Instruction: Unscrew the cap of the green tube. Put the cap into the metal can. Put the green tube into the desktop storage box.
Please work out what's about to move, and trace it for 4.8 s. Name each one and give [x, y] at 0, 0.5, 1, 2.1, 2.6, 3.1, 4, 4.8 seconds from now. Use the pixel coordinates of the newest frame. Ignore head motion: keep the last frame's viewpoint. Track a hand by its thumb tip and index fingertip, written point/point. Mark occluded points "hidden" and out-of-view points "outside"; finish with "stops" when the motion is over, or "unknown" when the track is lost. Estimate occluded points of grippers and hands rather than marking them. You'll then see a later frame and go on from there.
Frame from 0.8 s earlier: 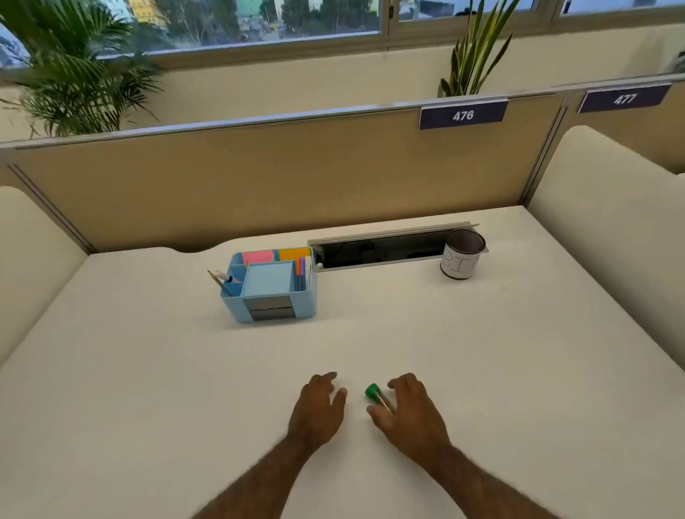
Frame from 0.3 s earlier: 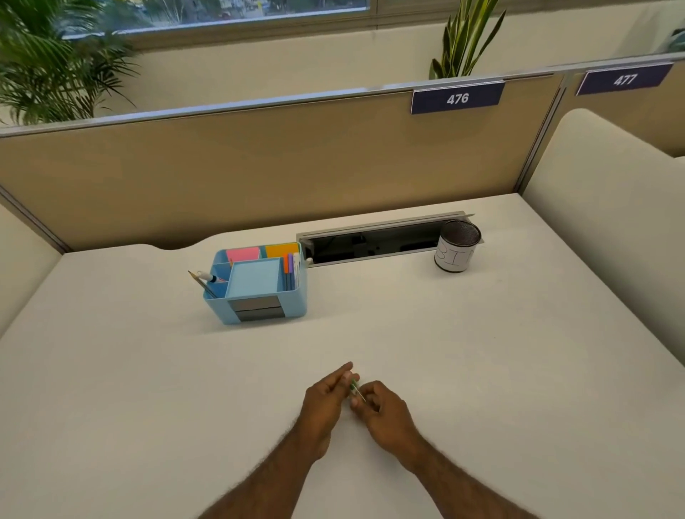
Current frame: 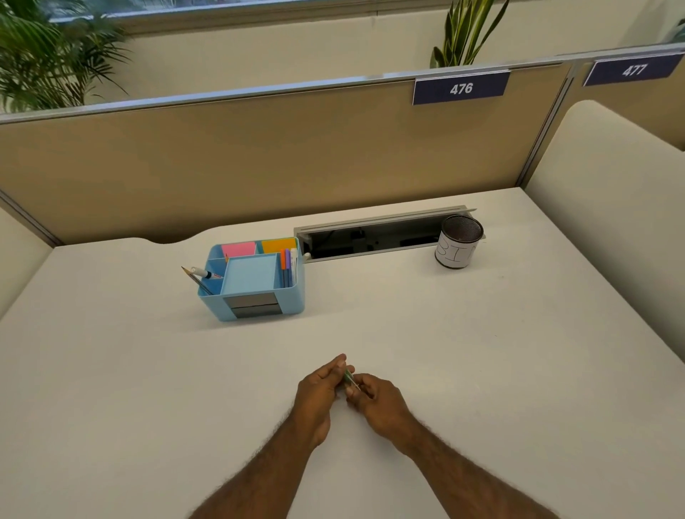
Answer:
green cap: [347, 375] [345, 375] [335, 360] [327, 353] stops
clear plastic tube: [355, 385] [353, 384] [358, 372] [474, 220] [475, 221] [473, 227] [368, 333] [351, 366]
left hand: [343, 368]/[347, 360] [342, 368]/[345, 362] [333, 349]/[337, 352] [327, 344]/[331, 350] stops
right hand: [347, 385]/[344, 389] [346, 385]/[344, 393] [355, 382]/[351, 372] [480, 235]/[497, 190] [481, 235]/[480, 221] [484, 234]/[480, 224] [368, 341]/[366, 322] [342, 368]/[344, 350]

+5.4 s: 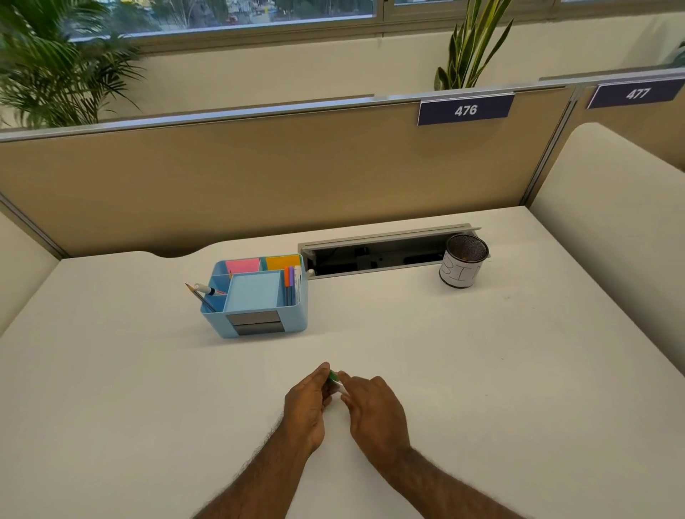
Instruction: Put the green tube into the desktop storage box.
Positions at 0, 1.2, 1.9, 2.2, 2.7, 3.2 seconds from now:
green cap: [333, 376] [327, 357] [308, 295] [288, 275] [267, 267] [265, 282]
clear plastic tube: [342, 388] [335, 367] [303, 299] [269, 282] [247, 268] [247, 285]
left hand: [327, 369]/[333, 372] [322, 350]/[327, 347] [258, 315]/[249, 310] [239, 327]/[221, 304] [242, 335]/[223, 306] [243, 336]/[223, 305]
right hand: [342, 402]/[340, 380] [329, 368]/[328, 371] [293, 313]/[301, 292] [278, 289]/[279, 274] [253, 277]/[259, 264] [254, 287]/[258, 274]

